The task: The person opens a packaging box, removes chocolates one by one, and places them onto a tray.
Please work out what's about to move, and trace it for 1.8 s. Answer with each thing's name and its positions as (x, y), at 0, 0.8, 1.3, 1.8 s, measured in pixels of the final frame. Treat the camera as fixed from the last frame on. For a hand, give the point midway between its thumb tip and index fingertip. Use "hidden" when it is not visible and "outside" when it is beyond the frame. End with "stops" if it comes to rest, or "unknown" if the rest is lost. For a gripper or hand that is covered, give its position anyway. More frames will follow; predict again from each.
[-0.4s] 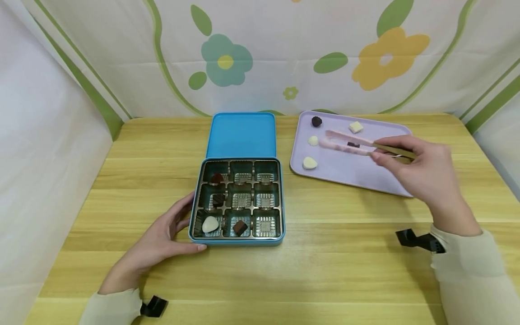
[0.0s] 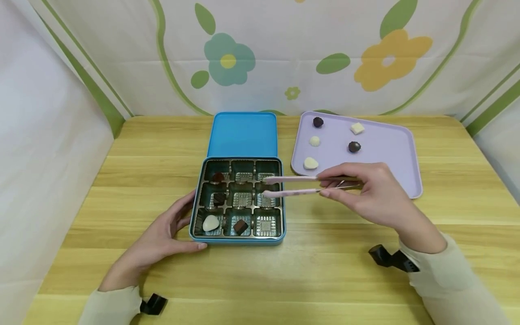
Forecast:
pink-tipped metal tongs: (312, 185) (265, 207) (269, 203) (281, 195)
brown square chocolate: (241, 227) (241, 227) (240, 219) (245, 207)
right hand: (322, 188) (270, 209) (274, 206) (292, 196)

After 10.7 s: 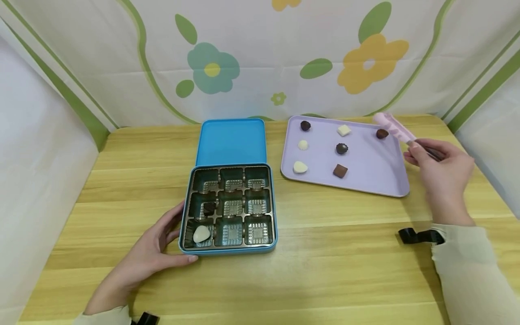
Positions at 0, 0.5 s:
pink-tipped metal tongs: (407, 138) (329, 147)
right hand: (415, 141) (345, 147)

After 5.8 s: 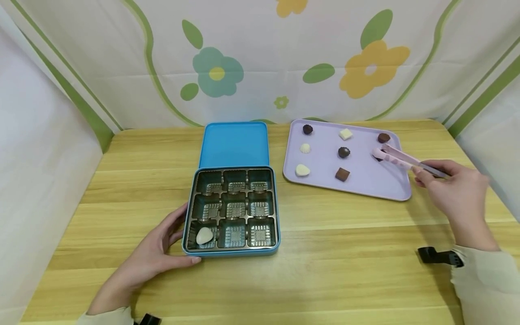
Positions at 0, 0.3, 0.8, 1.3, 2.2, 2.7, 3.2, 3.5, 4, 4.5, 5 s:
pink-tipped metal tongs: (411, 163) (411, 163) (412, 164) (396, 157) (246, 214) (228, 224) (217, 227) (220, 225) (236, 217) (268, 206) (318, 186)
white heart-shaped chocolate: (205, 236) (205, 236) (205, 236) (205, 236) (205, 236) (205, 236) (202, 238) (201, 236) (203, 227) (227, 209) (279, 182)
right hand: (425, 165) (425, 165) (425, 165) (407, 162) (257, 216) (230, 225) (220, 229) (222, 227) (242, 219) (276, 206) (329, 190)

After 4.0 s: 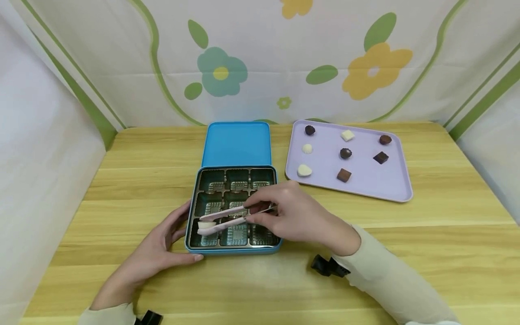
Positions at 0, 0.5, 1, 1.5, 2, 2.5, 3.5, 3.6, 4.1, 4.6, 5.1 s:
pink-tipped metal tongs: (239, 216) (270, 205) (320, 186) (369, 186) (420, 187) (421, 191) (428, 189) (428, 189) (436, 186) (435, 189) (427, 191)
white heart-shaped chocolate: (206, 226) (229, 208) (281, 181) (330, 171) (381, 167) (382, 175) (384, 173) (383, 173) (388, 171) (389, 171) (365, 174)
right hand: (244, 217) (279, 205) (331, 190) (378, 188) (427, 191) (433, 194) (443, 192) (442, 193) (450, 190) (448, 193) (441, 193)

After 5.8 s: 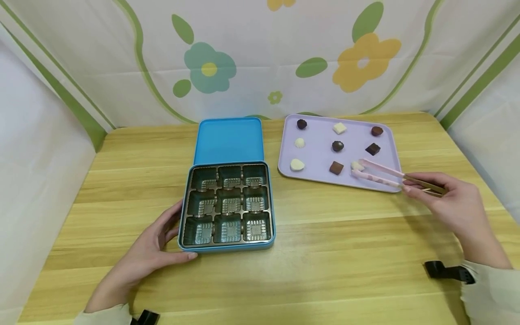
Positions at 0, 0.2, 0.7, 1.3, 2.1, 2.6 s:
pink-tipped metal tongs: (399, 180) (399, 179) (396, 181) (422, 183) (382, 184) (342, 207)
white heart-shaped chocolate: (357, 166) (357, 166) (353, 169) (379, 168) stops
right hand: (411, 182) (410, 181) (407, 182) (430, 183) (393, 187) (350, 209)

